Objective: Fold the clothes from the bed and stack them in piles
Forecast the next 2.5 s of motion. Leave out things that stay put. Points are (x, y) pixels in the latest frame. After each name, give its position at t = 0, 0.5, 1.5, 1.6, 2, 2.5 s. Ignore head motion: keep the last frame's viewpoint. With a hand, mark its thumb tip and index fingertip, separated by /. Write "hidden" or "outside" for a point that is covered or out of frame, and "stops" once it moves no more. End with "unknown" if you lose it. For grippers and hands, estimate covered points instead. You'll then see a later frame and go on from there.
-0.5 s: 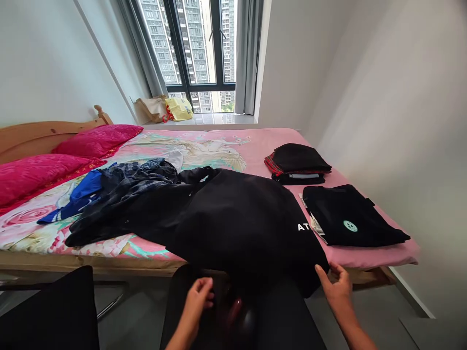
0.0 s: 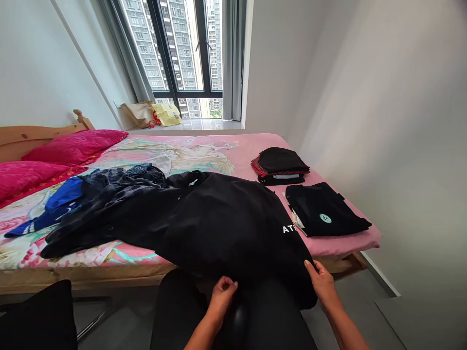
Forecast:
black jacket with white lettering: (230, 228) (233, 226) (217, 233) (216, 234) (217, 228) (219, 223)
right hand: (305, 260)/(303, 261) (302, 285)/(307, 277) (228, 278)/(218, 275) (226, 278)/(216, 275) (222, 289)/(212, 290) (259, 248)/(261, 238)

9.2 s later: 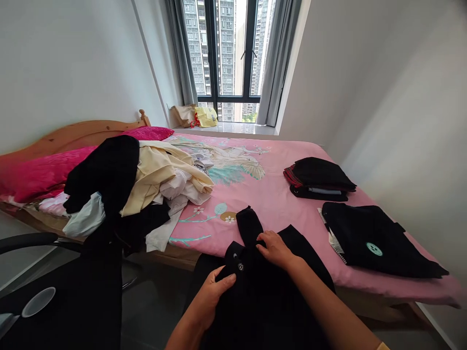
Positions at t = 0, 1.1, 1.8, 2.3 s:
black jacket with white lettering: (266, 287) (275, 322) stops
left hand: (239, 274)/(242, 272) (260, 292)/(260, 298) (266, 309)/(262, 306) (267, 320)/(276, 304)
right hand: (260, 245)/(258, 242) (274, 308)/(285, 325) (273, 299)/(281, 319) (273, 315)/(275, 333)

